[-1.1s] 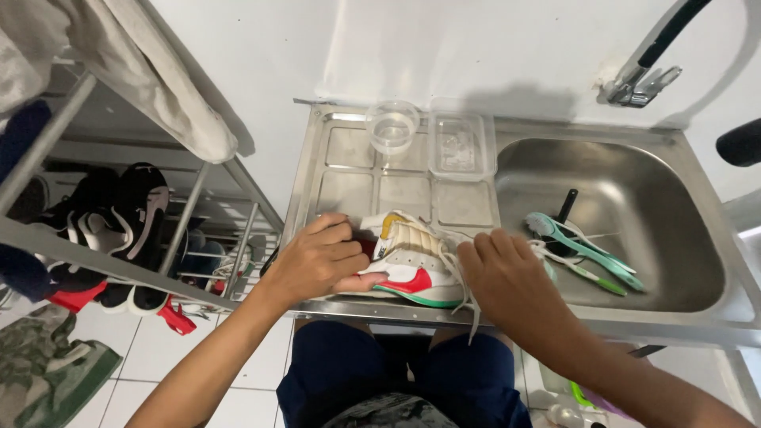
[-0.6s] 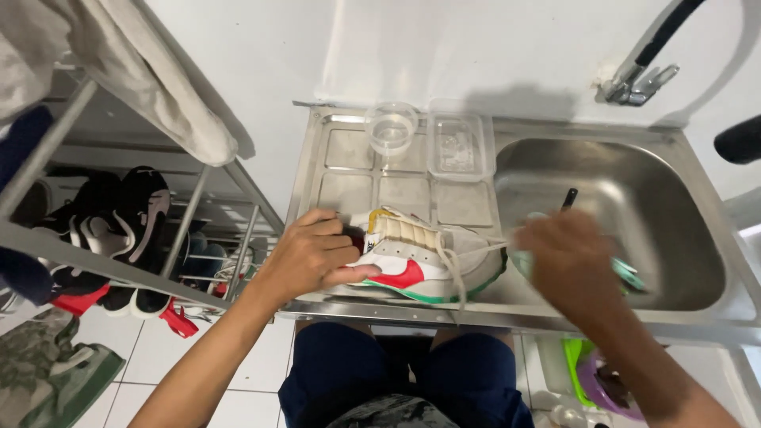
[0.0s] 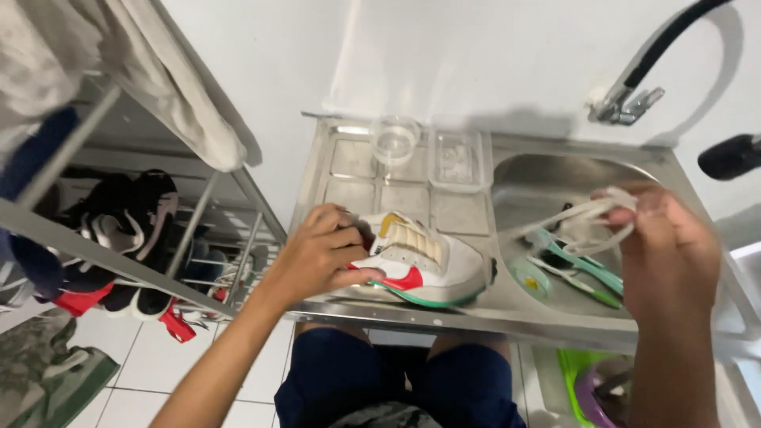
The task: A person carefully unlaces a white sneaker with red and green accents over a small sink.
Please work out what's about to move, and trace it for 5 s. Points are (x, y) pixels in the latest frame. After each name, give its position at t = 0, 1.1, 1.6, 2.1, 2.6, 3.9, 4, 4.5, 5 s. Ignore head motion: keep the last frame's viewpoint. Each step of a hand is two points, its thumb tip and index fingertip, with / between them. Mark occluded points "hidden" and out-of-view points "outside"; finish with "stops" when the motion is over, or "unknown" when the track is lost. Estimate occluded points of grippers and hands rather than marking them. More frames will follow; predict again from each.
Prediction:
white sneaker with red and green accents: (411, 264) (403, 258) (403, 258) (410, 257) (409, 239) (429, 239) (430, 237) (423, 240) (426, 246)
white shoelace: (589, 222) (373, 126) (348, 186) stops
left hand: (385, 280)/(362, 259) (347, 163)/(350, 152) (338, 227)/(351, 206) (373, 290)/(328, 201) (380, 242)/(340, 197) (384, 278)/(348, 206) (386, 275)/(350, 199) (379, 276)/(342, 202) (382, 283)/(346, 211)
right hand: (639, 202)/(616, 221) (398, 102)/(393, 109) (428, 204)/(429, 205) (543, 249)/(524, 247) (469, 269)/(490, 221) (499, 272)/(524, 223) (496, 273)/(523, 221) (486, 280)/(513, 228) (485, 277)/(513, 224)

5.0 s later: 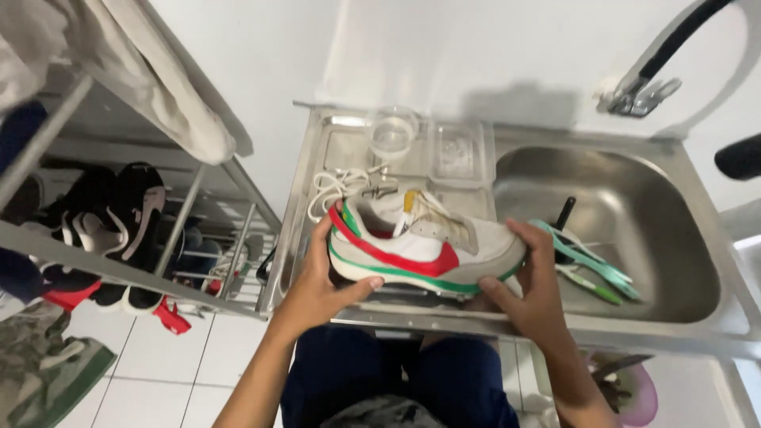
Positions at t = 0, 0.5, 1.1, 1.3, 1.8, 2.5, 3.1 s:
white sneaker with red and green accents: (423, 246) (425, 246) (421, 233) (418, 237) (459, 233) (466, 239) (461, 259)
left hand: (378, 287)/(339, 211) (377, 283)/(335, 207) (379, 263)/(329, 192) (370, 245)/(337, 193) (402, 273)/(379, 224) (423, 258)/(411, 261) (432, 371)/(404, 261)
right hand: (484, 279)/(515, 224) (520, 266)/(526, 221) (486, 299)/(526, 277) (502, 307)/(516, 288) (514, 261)/(475, 245) (514, 268)/(504, 238) (467, 306)/(453, 255)

